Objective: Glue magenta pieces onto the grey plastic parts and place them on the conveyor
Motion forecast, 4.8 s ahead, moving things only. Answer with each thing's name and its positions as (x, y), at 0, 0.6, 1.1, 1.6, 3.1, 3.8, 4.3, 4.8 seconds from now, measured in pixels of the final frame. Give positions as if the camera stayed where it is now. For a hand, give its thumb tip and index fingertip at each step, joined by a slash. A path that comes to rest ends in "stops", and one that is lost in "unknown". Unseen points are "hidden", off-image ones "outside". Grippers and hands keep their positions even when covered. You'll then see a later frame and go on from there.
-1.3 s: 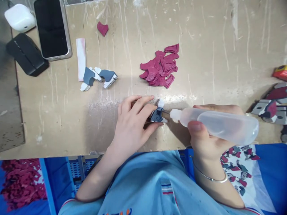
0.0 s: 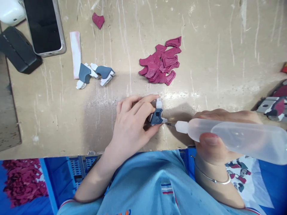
translucent glue bottle: (235, 137) (236, 141) (236, 128) (228, 131) (269, 80) stops
grey and white plastic part: (157, 116) (157, 116) (157, 116) (156, 116) (143, 112) (142, 112) (140, 119) (142, 119)
magenta plastic piece: hidden hidden hidden hidden (145, 114) (144, 113) (139, 121) (140, 121)
left hand: (155, 119)/(155, 119) (156, 119)/(153, 119) (155, 120)/(154, 117) (155, 119)/(154, 118) (145, 121)/(143, 97) (144, 124)/(142, 100) (148, 128)/(137, 102) (151, 124)/(142, 97)
right hand: (192, 127)/(193, 132) (194, 129)/(198, 132) (198, 124)/(199, 116) (187, 127)/(201, 113) (154, 126)/(141, 125) (150, 121)/(138, 124) (148, 128)/(158, 126) (149, 132)/(158, 137)

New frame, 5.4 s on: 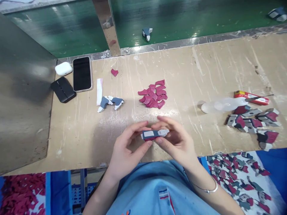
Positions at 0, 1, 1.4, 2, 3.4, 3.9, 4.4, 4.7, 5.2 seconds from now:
translucent glue bottle: (222, 106) (222, 106) (222, 106) (222, 106) (222, 106) (222, 106) (222, 106) (222, 106) (218, 116)
grey and white plastic part: (154, 134) (157, 141) (160, 145) (181, 145) hidden hidden hidden hidden hidden
magenta plastic piece: (151, 139) (155, 140) (159, 141) hidden hidden hidden hidden hidden hidden
grey and white plastic part: (278, 14) (278, 14) (278, 14) (278, 14) (278, 14) (278, 14) outside (169, 77) (143, 130)
bunch of grey and magenta assembled parts: (254, 122) (254, 122) (254, 122) (254, 122) outside hidden hidden hidden hidden
left hand: (151, 139)/(149, 123) (154, 145)/(151, 129) (147, 141)/(155, 142) (180, 153)/(176, 147) (118, 98)/(130, 89) (178, 44)/(180, 33) outside/(171, 25) (161, 58)/(145, 80) (152, 135)/(147, 118)
right hand: (153, 138)/(155, 123) (153, 150)/(151, 135) (157, 162)/(155, 139) (186, 146)/(176, 142) (268, 143)/(278, 156) (243, 151)/(253, 161) outside (245, 106)/(204, 109) (235, 111)/(206, 112)

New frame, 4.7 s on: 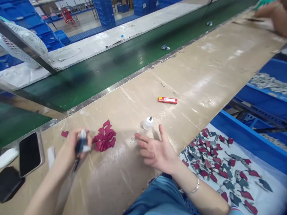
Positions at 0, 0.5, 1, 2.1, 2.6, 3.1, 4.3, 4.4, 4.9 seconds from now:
translucent glue bottle: (148, 123) (139, 143) (128, 169) (135, 177) (152, 168) (129, 180) (136, 151) (146, 130) (148, 126)
grey and white plastic part: (82, 143) (109, 177) (116, 171) (118, 170) (118, 171) (118, 171) (116, 173) stops
left hand: (81, 126)/(89, 134) (114, 181)/(106, 163) (115, 182)/(108, 160) (114, 186)/(108, 158) (115, 180)/(107, 159) (115, 181)/(108, 158) (115, 182)/(109, 160) stops
right hand: (154, 124)/(136, 136) (135, 142)/(134, 141) (115, 185)/(122, 163) (121, 192)/(128, 173) (136, 186)/(141, 167) (119, 193)/(124, 170) (136, 154)/(128, 149) (145, 124)/(140, 129) (116, 138)/(104, 132)

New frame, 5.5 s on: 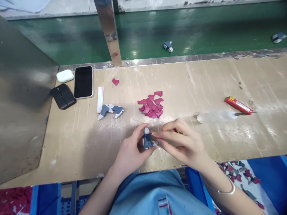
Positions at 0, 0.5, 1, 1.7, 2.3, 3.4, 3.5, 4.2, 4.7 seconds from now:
grey and white plastic part: (148, 140) (149, 140) (150, 142) (147, 141) (149, 143) (149, 143) (149, 143) (151, 141) (156, 143)
magenta plastic piece: (153, 136) (149, 144) (154, 143) (149, 142) (149, 144) (147, 145) (147, 145) (150, 143) (153, 148)
left hand: (154, 147)/(149, 125) (150, 150)/(151, 126) (152, 150)/(151, 126) (148, 147)/(149, 125) (156, 145)/(147, 126) (158, 151)/(156, 126) (158, 151)/(156, 126) (159, 148)/(148, 139) (157, 149)/(154, 137)
right hand: (159, 137)/(153, 136) (153, 148)/(147, 147) (155, 148)/(148, 146) (151, 145)/(144, 145) (153, 150)/(151, 145) (155, 154)/(156, 155) (155, 154)/(157, 155) (155, 153)/(157, 156) (155, 148)/(156, 143)

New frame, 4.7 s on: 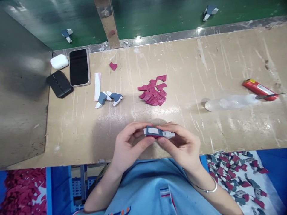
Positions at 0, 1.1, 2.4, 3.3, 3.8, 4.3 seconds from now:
translucent glue bottle: (230, 103) (230, 103) (230, 103) (182, 129) (182, 135) (185, 137)
grey and white plastic part: (157, 132) (158, 145) (249, 120) stops
magenta plastic piece: (153, 136) hidden (254, 118) stops
grey and white plastic part: (210, 11) (210, 11) outside (141, 132) (137, 126) (137, 126)
left hand: (156, 137)/(153, 125) (155, 165)/(158, 161) (157, 8)/(152, 10) (148, 139)/(143, 121) (147, 134)/(143, 116) (146, 134)/(143, 115)
right hand: (154, 136)/(155, 130) (164, 172)/(157, 149) (272, 128)/(213, 120) (164, 134)/(165, 123) (160, 138)/(162, 121) (158, 138)/(162, 130)

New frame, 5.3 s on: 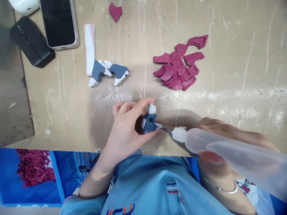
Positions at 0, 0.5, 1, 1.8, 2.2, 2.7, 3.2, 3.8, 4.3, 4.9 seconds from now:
translucent glue bottle: (238, 149) (240, 148) (238, 145) outside stops
grey and white plastic part: (150, 121) (151, 121) (149, 122) (152, 118) (154, 118) (156, 120) (155, 119) (161, 120) (156, 119) (155, 119)
magenta plastic piece: hidden hidden hidden hidden (191, 82) (162, 124) (160, 122) (160, 123) (154, 122) (151, 123)
left hand: (155, 124)/(155, 102) (155, 126)/(155, 103) (155, 127)/(153, 103) (157, 123)/(159, 99) (162, 126)/(158, 98) (156, 130)/(165, 102) (156, 126)/(163, 102) (169, 132)/(160, 97) (170, 132)/(160, 100) (167, 131)/(163, 104)

